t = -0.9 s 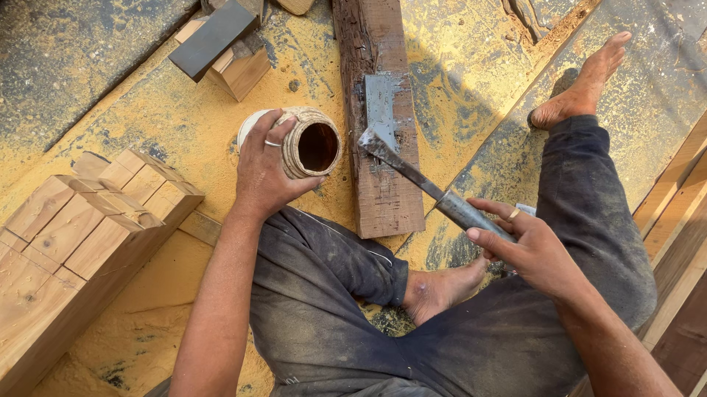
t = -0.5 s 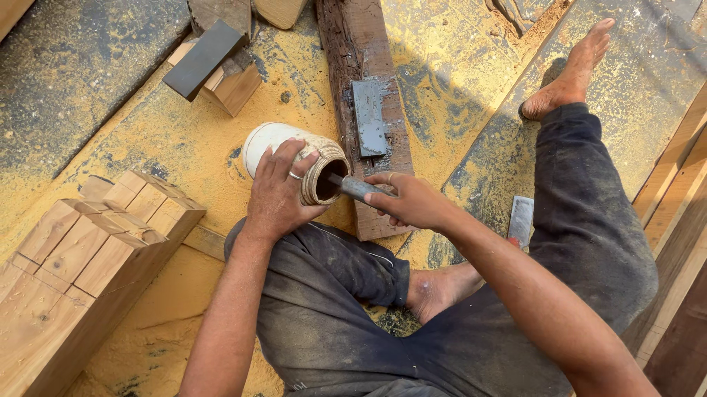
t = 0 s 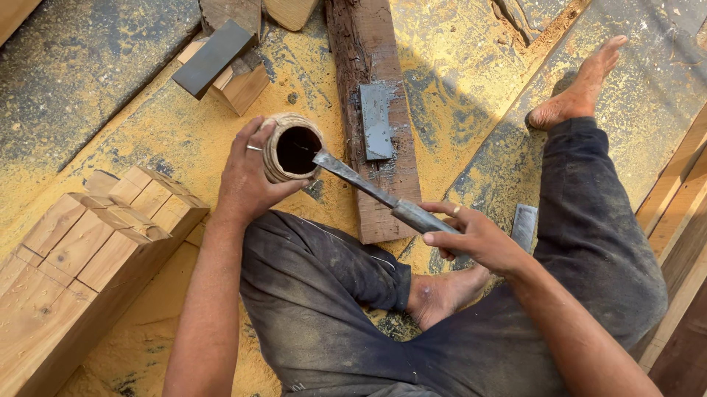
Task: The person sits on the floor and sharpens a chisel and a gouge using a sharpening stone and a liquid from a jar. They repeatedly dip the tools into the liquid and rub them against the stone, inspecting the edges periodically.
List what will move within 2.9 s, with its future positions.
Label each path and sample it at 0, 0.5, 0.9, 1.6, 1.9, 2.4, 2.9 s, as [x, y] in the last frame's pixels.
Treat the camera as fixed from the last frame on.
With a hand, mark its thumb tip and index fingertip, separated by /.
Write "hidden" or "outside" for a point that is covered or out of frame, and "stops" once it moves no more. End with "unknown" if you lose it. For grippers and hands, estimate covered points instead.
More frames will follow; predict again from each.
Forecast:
white plastic jar: [287, 148] [250, 147] stops
chisel with grey metal handle: [393, 205] [450, 176] [444, 191] [456, 232] [460, 239] [540, 165] [472, 149]
left hand: [305, 187]/[270, 124] [248, 226]/[202, 209] [326, 247]/[312, 234] [460, 249]/[452, 238] [451, 254]/[442, 216] [405, 230]/[393, 203] [393, 201]/[379, 154]
right hand: [426, 240]/[420, 209] [480, 215]/[483, 183] [463, 232]/[477, 200] [493, 248]/[451, 223] [496, 226]/[446, 211] [552, 167]/[539, 115] [398, 166]/[390, 146]

